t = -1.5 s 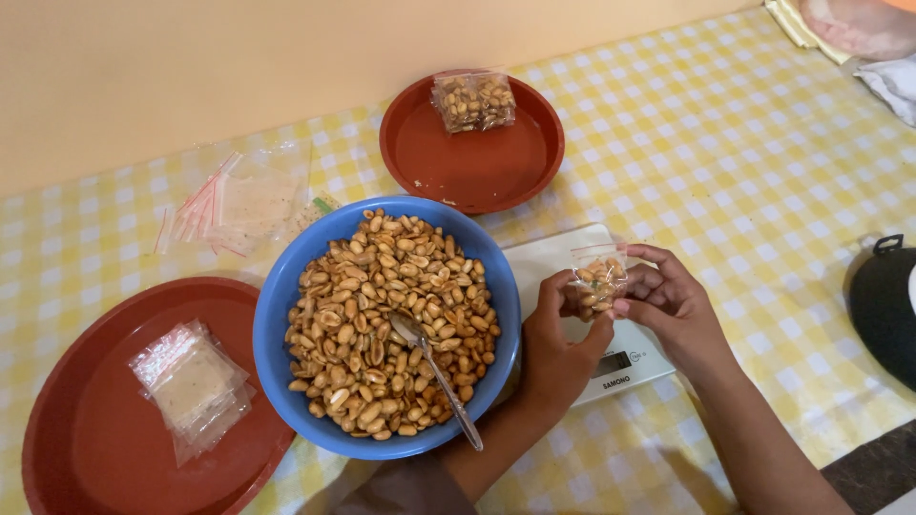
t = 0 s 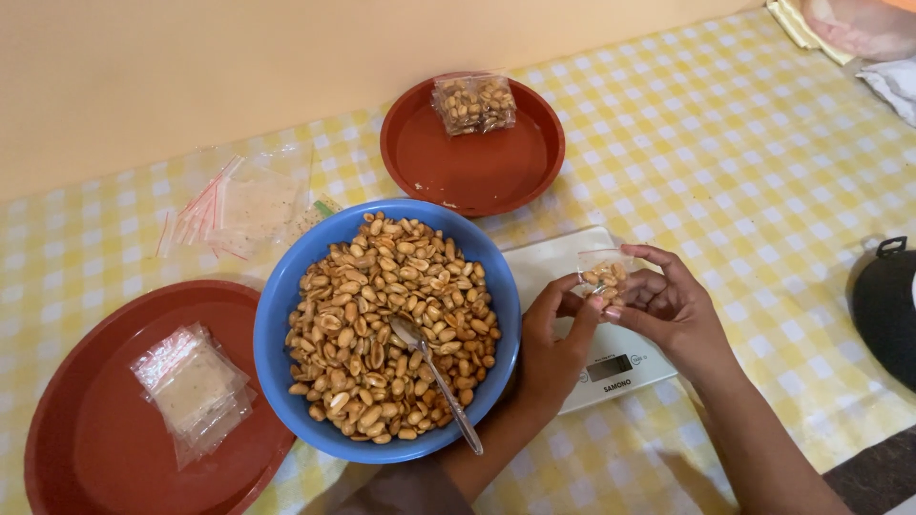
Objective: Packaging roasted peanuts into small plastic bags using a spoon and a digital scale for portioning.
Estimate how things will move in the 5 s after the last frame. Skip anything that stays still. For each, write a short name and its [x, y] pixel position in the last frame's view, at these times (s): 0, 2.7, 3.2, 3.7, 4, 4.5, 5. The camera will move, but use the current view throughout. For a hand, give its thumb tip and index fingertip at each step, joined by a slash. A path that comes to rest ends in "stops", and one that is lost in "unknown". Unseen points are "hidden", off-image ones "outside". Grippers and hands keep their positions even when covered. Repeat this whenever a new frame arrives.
small sealed bag of peanuts: [604, 279] [492, 99] [487, 97] [460, 101] [432, 105] stops
small clear zip bag: [188, 381] [188, 381] [188, 381] [188, 381] [188, 381] [181, 372] [169, 377]
metal spoon: [437, 376] [437, 376] [437, 376] [437, 376] [437, 376] [423, 359] [459, 344]
right hand: [610, 319]/[628, 245] [511, 91]/[502, 79] [502, 85]/[499, 71] [474, 124]/[469, 86] [477, 273]/[434, 248] [460, 446]/[429, 425] [530, 375]/[478, 377]

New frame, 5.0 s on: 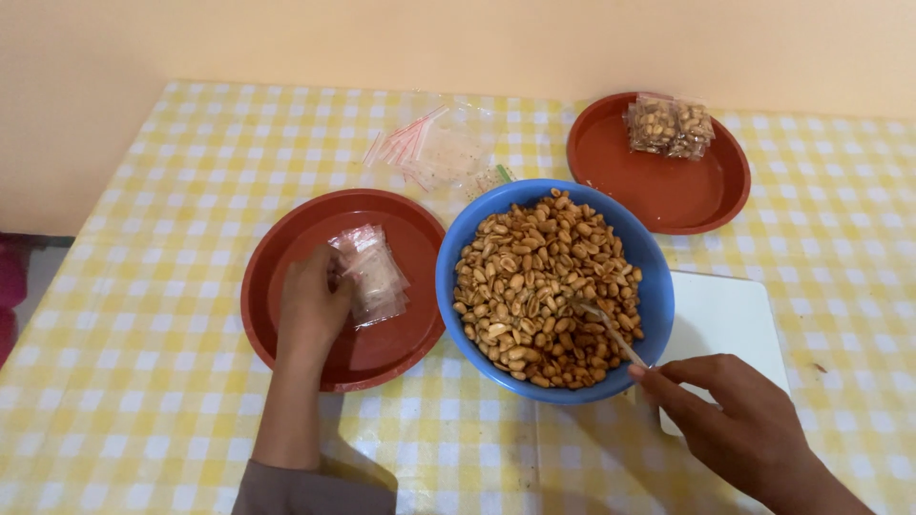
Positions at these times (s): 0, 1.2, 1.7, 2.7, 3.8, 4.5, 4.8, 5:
small clear zip bag: [366, 266] [488, 384] hidden hidden hidden hidden [571, 449] [564, 448]
metal spoon: [615, 336] [650, 303] stops
left hand: [347, 278]/[347, 271] [498, 362]/[495, 324] [576, 456]/[583, 430] [578, 472]/[587, 466] [588, 466]/[589, 450] [585, 465]/[583, 459] [584, 462]/[572, 456] [585, 480]/[576, 453]
right hand: [679, 389]/[639, 368] [673, 313]/[691, 278] [583, 461]/[594, 447] [580, 481]/[602, 449] [581, 458]/[579, 462] [582, 453]/[584, 444] [596, 451]/[591, 449] [591, 465]/[576, 466]

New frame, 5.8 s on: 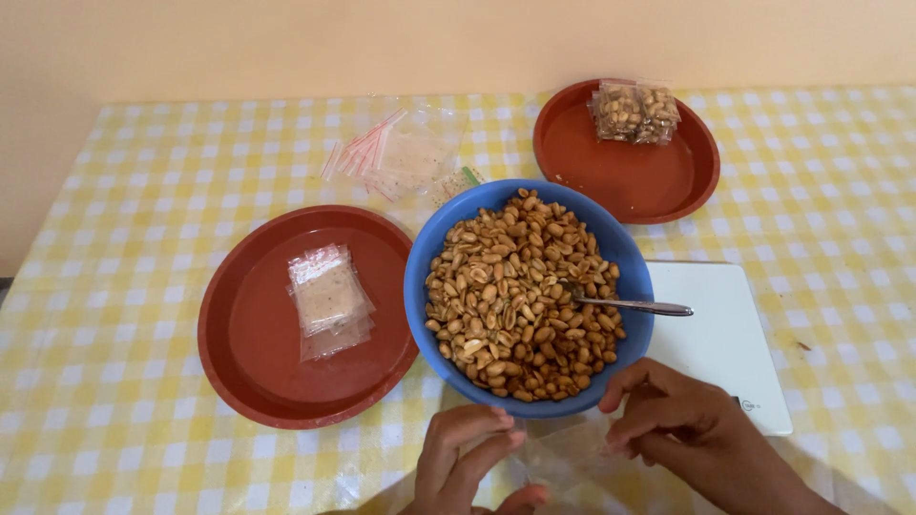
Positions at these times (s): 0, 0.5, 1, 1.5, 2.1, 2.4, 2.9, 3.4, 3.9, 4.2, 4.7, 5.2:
small clear zip bag: [555, 451] [544, 461] [521, 462] [516, 451] [503, 444] [504, 444] [509, 440] [509, 442] [507, 439] [505, 437] [513, 445] [531, 471]
metal spoon: [628, 303] [628, 303] [628, 303] [631, 303] [650, 315] [637, 369] [573, 429] [641, 328] [633, 317] [645, 318] [578, 437] [642, 468]
left hand: [550, 488]/[523, 429] [571, 483]/[554, 431] [565, 475]/[531, 425] [551, 458]/[520, 414] [545, 454]/[508, 404] [544, 452]/[509, 402] [549, 457]/[514, 411] [548, 456]/[515, 413] [548, 455]/[513, 412] [549, 450]/[510, 409] [561, 461]/[519, 418] [579, 498]/[547, 442]
right hand: [619, 443]/[605, 454] [585, 480]/[553, 463] [651, 331]/[663, 289] [667, 296]/[633, 297] [706, 292]/[666, 307] [698, 327]/[656, 355] [604, 429]/[574, 426] [679, 304]/[650, 323] [677, 296]/[647, 308] [696, 292]/[665, 310] [623, 450]/[595, 444] [735, 497]/[689, 476]

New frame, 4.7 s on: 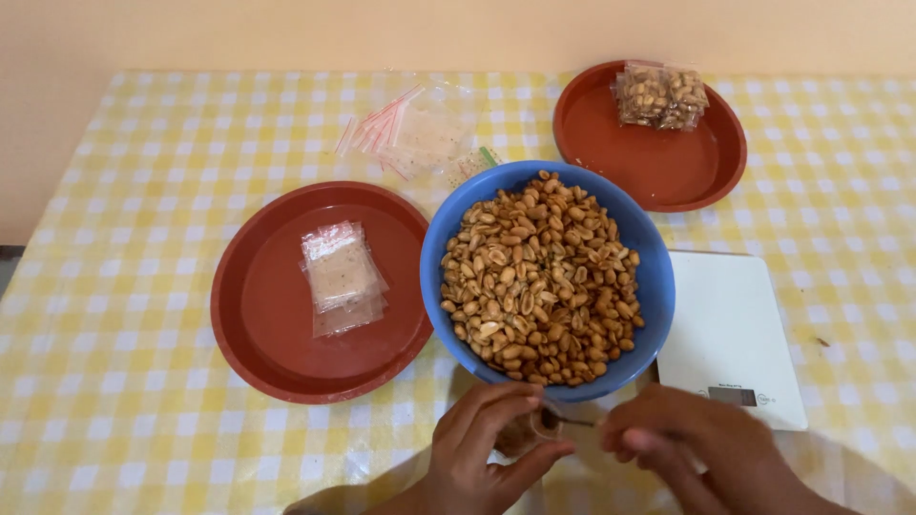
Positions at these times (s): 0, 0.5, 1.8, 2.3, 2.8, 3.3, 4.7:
small clear zip bag: [525, 429] [543, 455] [770, 416] [649, 470] [636, 439] [626, 423] [643, 436]
metal spoon: [594, 423] [657, 457] outside [657, 308] [654, 302] [773, 396] [640, 317]
left hand: [573, 446]/[532, 402] [592, 483]/[561, 427] [816, 440]/[800, 380] outside/[655, 439] [662, 480]/[630, 399] [655, 464]/[618, 391] [676, 474]/[651, 405]
right hand: [637, 438]/[607, 431] [754, 490]/[705, 467] outside [688, 315]/[662, 312] [702, 284]/[665, 304] [843, 367]/[791, 387] [691, 310]/[652, 318]

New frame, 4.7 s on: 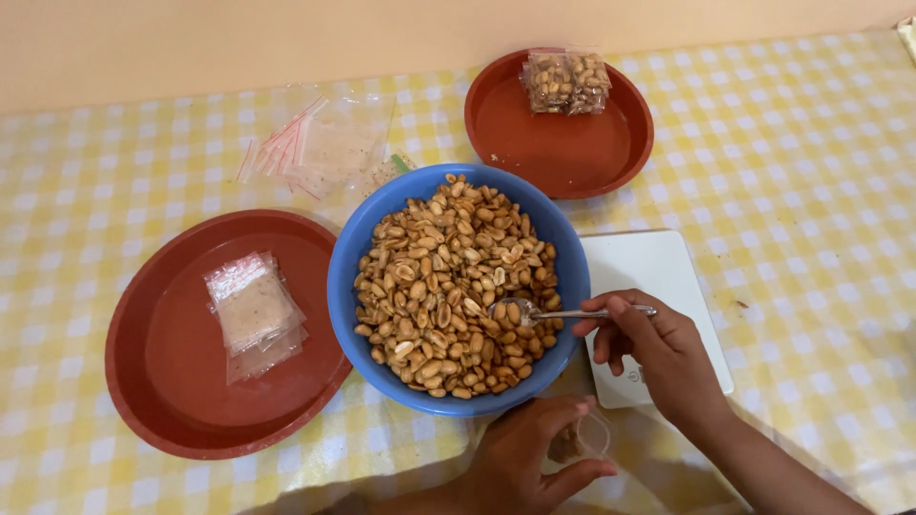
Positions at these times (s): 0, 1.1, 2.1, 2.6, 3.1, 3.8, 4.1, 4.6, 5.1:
small clear zip bag: [578, 438] hidden [667, 294] [652, 301] [651, 304] [652, 302] [654, 303] [657, 304] [646, 306]
metal spoon: [570, 313] [724, 400] [744, 314] [804, 303] [794, 319] [758, 317] [746, 316] [727, 316] [737, 309]
left hand: [613, 472]/[582, 405] [688, 395]/[669, 349] [684, 316]/[676, 272] [646, 345]/[641, 292] [635, 337]/[631, 297] [629, 333]/[638, 299] [627, 332]/[641, 301] [626, 330]/[640, 297] [619, 319]/[638, 297]
right hand: [616, 299]/[582, 311] [778, 430]/[738, 411] [800, 328]/[761, 320] [878, 316]/[828, 309] [876, 317]/[821, 322] [828, 314]/[780, 318] [800, 312]/[759, 316] [769, 310]/[739, 311] [791, 307]/[761, 308]

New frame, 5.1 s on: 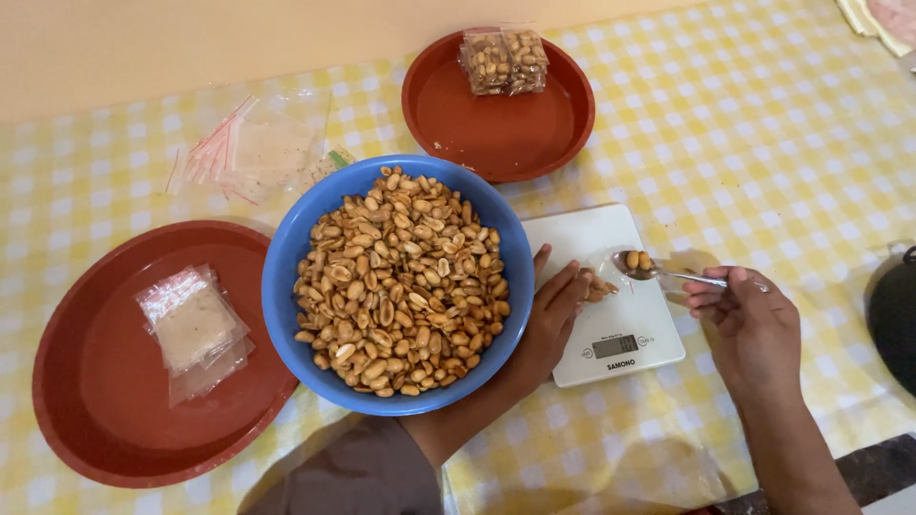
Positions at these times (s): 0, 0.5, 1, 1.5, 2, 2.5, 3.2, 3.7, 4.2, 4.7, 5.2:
metal spoon: [687, 278] [657, 282] [727, 266] [707, 277] [675, 286] [681, 279] [671, 277] [684, 275] [711, 265] [554, 296] [737, 285]
left hand: [573, 299]/[589, 276] [579, 302]/[588, 272] [579, 307]/[585, 282] [581, 308]/[584, 280] [578, 308]/[586, 292] [576, 307]/[585, 294] [576, 306]/[586, 292] [574, 306]/[584, 292] [577, 310]/[582, 278] [579, 312]/[580, 279] [665, 326]/[645, 276]
right hand: [736, 271]/[709, 275] [711, 281]/[673, 281] [797, 260]/[753, 267] [772, 259]/[730, 273] [725, 262]/[691, 280] [736, 255]/[704, 273] [718, 257]/[692, 272] [732, 256]/[706, 268] [772, 250]/[735, 263] [623, 323]/[585, 300] [796, 281]/[760, 285]

